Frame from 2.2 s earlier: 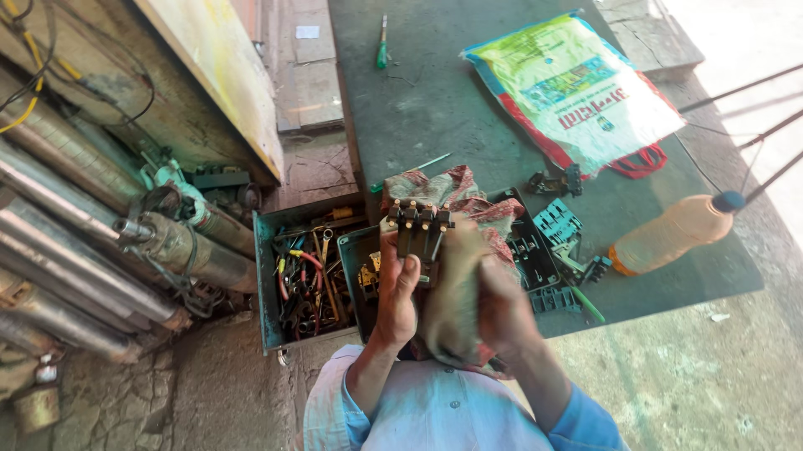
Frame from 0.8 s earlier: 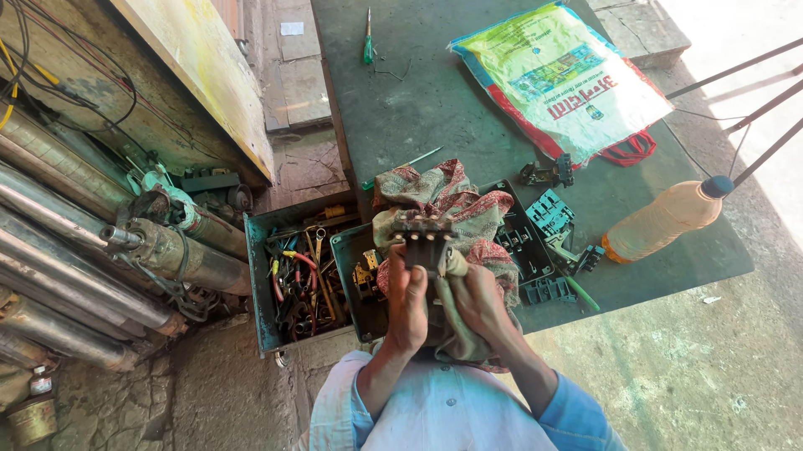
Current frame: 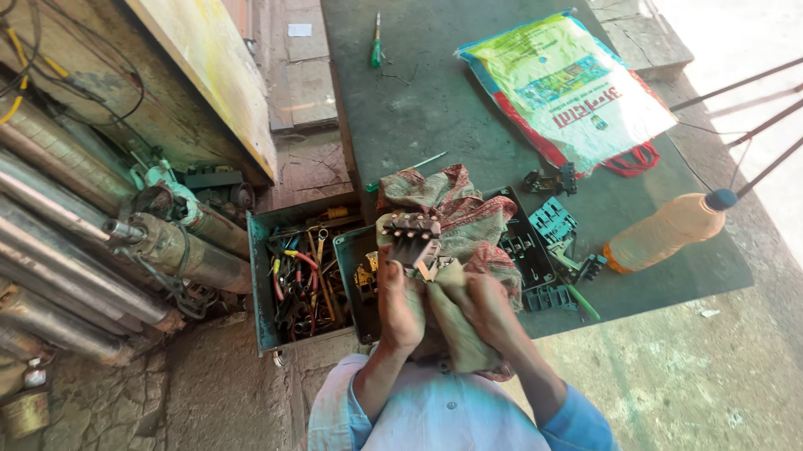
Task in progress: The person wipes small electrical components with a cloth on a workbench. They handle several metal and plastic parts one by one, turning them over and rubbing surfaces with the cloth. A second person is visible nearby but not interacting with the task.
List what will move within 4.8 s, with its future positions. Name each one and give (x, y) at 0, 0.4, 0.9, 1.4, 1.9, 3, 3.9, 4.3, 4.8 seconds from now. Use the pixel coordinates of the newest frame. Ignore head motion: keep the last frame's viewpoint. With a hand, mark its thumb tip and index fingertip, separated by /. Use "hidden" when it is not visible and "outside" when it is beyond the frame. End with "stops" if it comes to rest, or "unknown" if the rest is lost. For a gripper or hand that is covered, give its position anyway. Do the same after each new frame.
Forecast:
black contact carrier with metal bracket: (414, 246) (423, 248) (412, 252) (435, 265) (436, 295) (440, 309) (437, 297) (437, 303) hidden
left hand: (393, 265)/(405, 234) (390, 260)/(407, 234) (380, 257)/(408, 244) (447, 292)/(437, 266) (439, 308)/(438, 279) (429, 305)/(434, 294) (415, 281)/(427, 285) (428, 286)/(428, 284) (411, 274)/(422, 293)
right hand: (452, 288)/(458, 290) (446, 299)/(449, 258) (462, 276)/(455, 266) (460, 267)/(450, 261) (469, 260)/(462, 256) (466, 284)/(458, 272) (479, 287)/(458, 272) (454, 291)/(449, 271) (439, 351)/(430, 324)

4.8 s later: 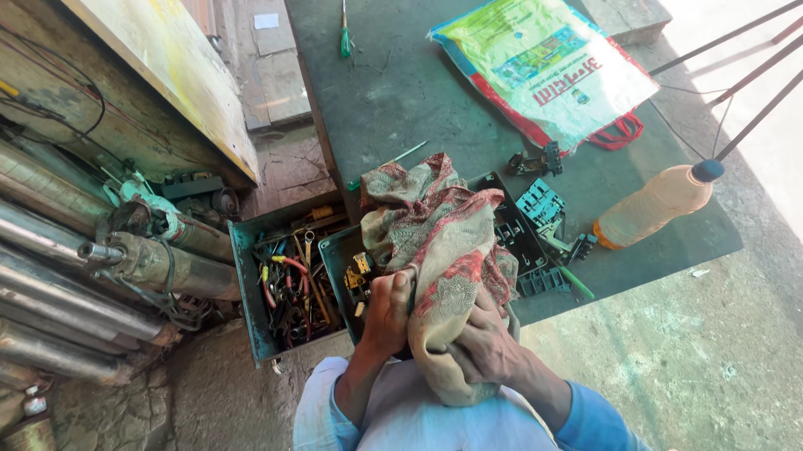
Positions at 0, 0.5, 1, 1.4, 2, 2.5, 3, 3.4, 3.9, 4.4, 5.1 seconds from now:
red and beige patterned cloth: (447, 257) (444, 262) (448, 253) (448, 230) (449, 247) (469, 259) (467, 233) (492, 255) (490, 269) (502, 275) (511, 271)
black contact carrier with metal bracket: hidden hidden hidden hidden hidden (507, 249) (465, 225) (438, 210) (467, 137) (446, 135) (446, 135)
black contact carrier with metal bracket: (536, 162) (536, 162) (536, 162) (536, 162) (536, 162) (536, 162) (536, 162) (536, 162) (536, 162) (550, 165) (512, 150)
left hand: (399, 274)/(414, 290) (416, 281)/(436, 296) (423, 258)/(429, 275) (471, 275)/(476, 246) (395, 230)/(410, 193) (423, 243)/(422, 228) (466, 256)/(474, 230) (439, 196)/(442, 179) (467, 127)/(473, 117) (555, 173)/(555, 164) (549, 176)/(547, 150)
right hand: (435, 348)/(424, 323) (441, 351)/(427, 320) (441, 322)/(443, 287) (439, 300)/(455, 257) (478, 306)/(481, 259) (546, 223)/(535, 203) (508, 255)/(501, 234) (554, 246)/(541, 237) (533, 279)/(530, 266) (540, 290)/(533, 283) (556, 260)/(551, 249)

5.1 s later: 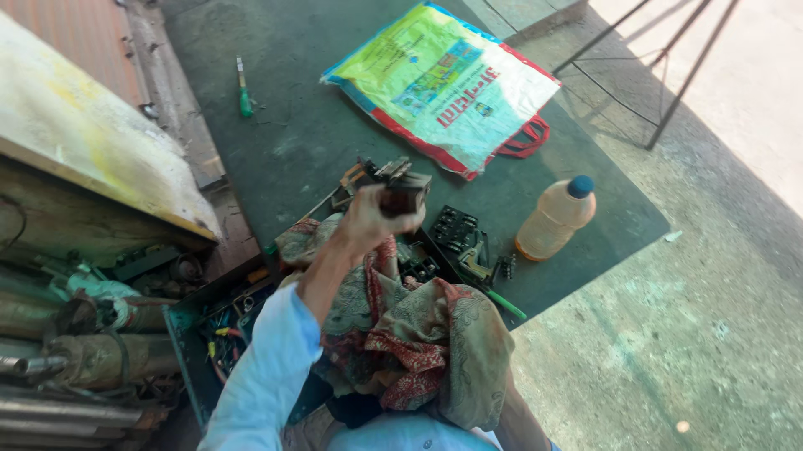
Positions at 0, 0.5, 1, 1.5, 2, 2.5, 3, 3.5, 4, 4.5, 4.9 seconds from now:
red and beige patterned cloth: (408, 326) (372, 314) (313, 337) (288, 342) (311, 337) (322, 330) (297, 342) (274, 355) (296, 345) (311, 325) (302, 334)
black contact carrier with metal bracket: (400, 192) (366, 338) hidden hidden hidden (348, 383) (351, 388) (354, 392) (358, 398) (330, 364) (319, 370)
left hand: (419, 226)/(421, 193) (350, 382)/(361, 342) (324, 389)/(345, 358) (293, 363)/(327, 355) (287, 362)/(325, 357) (280, 392)/(324, 369) (329, 414)/(321, 380) outside/(294, 376) outside/(325, 403) (306, 411)/(288, 375) (302, 405)/(279, 361)
right hand: (448, 307)/(448, 291) (406, 301)/(406, 282) (319, 395)/(309, 364) (310, 449)/(298, 402) outside/(324, 410) (354, 353)/(341, 334) (318, 446)/(297, 400) outside/(286, 432) (326, 357)/(331, 347) (350, 382)/(342, 367) (318, 414)/(309, 363)

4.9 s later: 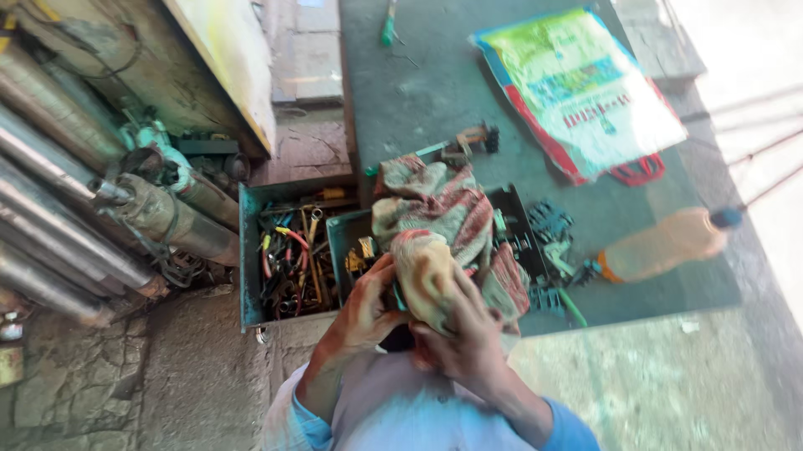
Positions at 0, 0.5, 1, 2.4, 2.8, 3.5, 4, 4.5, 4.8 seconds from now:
red and beige patterned cloth: (442, 251) (459, 245) (456, 242) (460, 246) (468, 256) (448, 252) (455, 250) (458, 250) (464, 253)
black contact carrier with metal bracket: (401, 296) (416, 270) (421, 268) (422, 307) (413, 275) (413, 321) (423, 315) (422, 320) (426, 301)
left hand: (421, 312)/(419, 264) (413, 297)/(429, 258) (399, 285)/(417, 257) (407, 267)/(437, 281) (383, 261)/(417, 288) (389, 277)/(422, 307) (402, 279)/(429, 308) (415, 290)/(432, 303) (412, 303)/(427, 299)
right hand: (427, 326)/(441, 278) (447, 316)/(447, 284) (433, 330)/(428, 313) (455, 310)/(458, 279) (509, 278)/(503, 260) (457, 301)/(449, 272) (473, 290)/(457, 267) (480, 290)/(464, 262) (496, 271)/(473, 249)

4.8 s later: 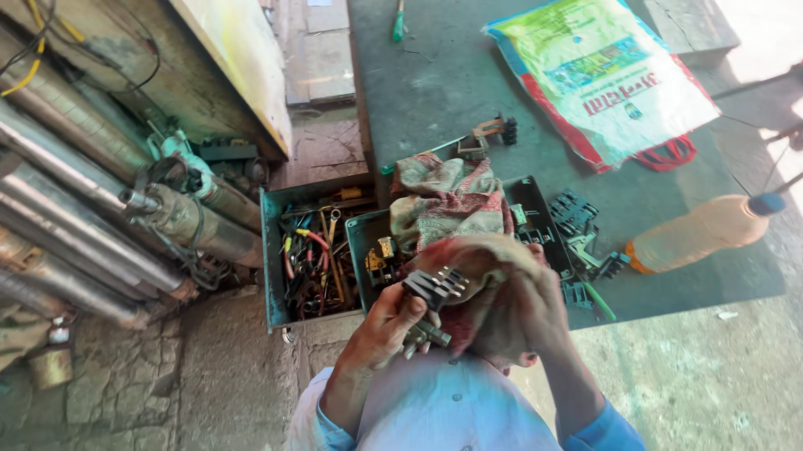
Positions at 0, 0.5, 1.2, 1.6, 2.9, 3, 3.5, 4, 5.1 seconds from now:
red and beige patterned cloth: (467, 251) (463, 252) (461, 257) (459, 250) (462, 245) (461, 246) (458, 245) (460, 236) (466, 251)
black contact carrier with metal bracket: (433, 301) (451, 313) (421, 290) hidden (425, 293) (422, 291) (429, 274) (438, 256) (419, 265)
left hand: (418, 303)/(434, 298) (450, 338)/(441, 308) (434, 304)/(416, 272) (438, 298)/(427, 275) (435, 296)/(416, 279) (435, 295)/(416, 279) (440, 302)/(422, 268) (437, 269)/(432, 251) (403, 257)/(421, 247)
right hand: (501, 268)/(476, 246) (483, 295)/(452, 271) (519, 301)/(503, 268) (434, 325)/(428, 297) (441, 303)/(430, 270) (439, 297)/(431, 265) (431, 324)/(429, 300) (437, 336)/(448, 317) (462, 310)/(472, 301)

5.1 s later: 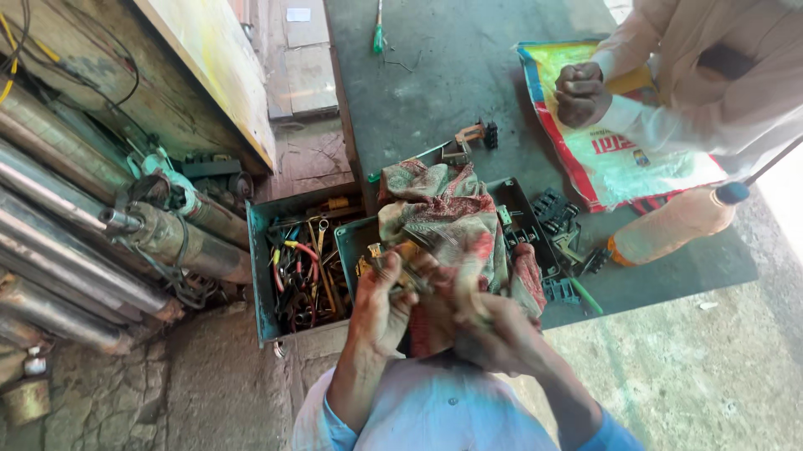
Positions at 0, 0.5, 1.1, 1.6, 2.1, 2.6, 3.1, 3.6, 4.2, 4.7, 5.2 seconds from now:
black contact carrier with metal bracket: (412, 263) (426, 270) (431, 270) (435, 260) (437, 265) (439, 263) (435, 264) (439, 261) (412, 260) (434, 264) (424, 264)
left hand: (396, 256)/(412, 245) (408, 260)/(427, 260) (418, 263)/(434, 263) (422, 261)/(439, 261) (427, 265)/(445, 265) (429, 265)/(445, 263) (420, 262)/(434, 261) (429, 267)/(445, 266) (402, 261)/(415, 259) (421, 267)/(439, 268) (399, 263)/(424, 270)
right hand: (456, 306)/(465, 297) (464, 287)/(445, 274) (471, 284)/(454, 271) (463, 293)/(443, 264) (470, 285)/(458, 274) (468, 307)/(438, 263) (492, 290)/(470, 268) (468, 292)/(449, 276) (490, 288)/(484, 276) (464, 288)/(449, 263) (485, 267)/(480, 243)

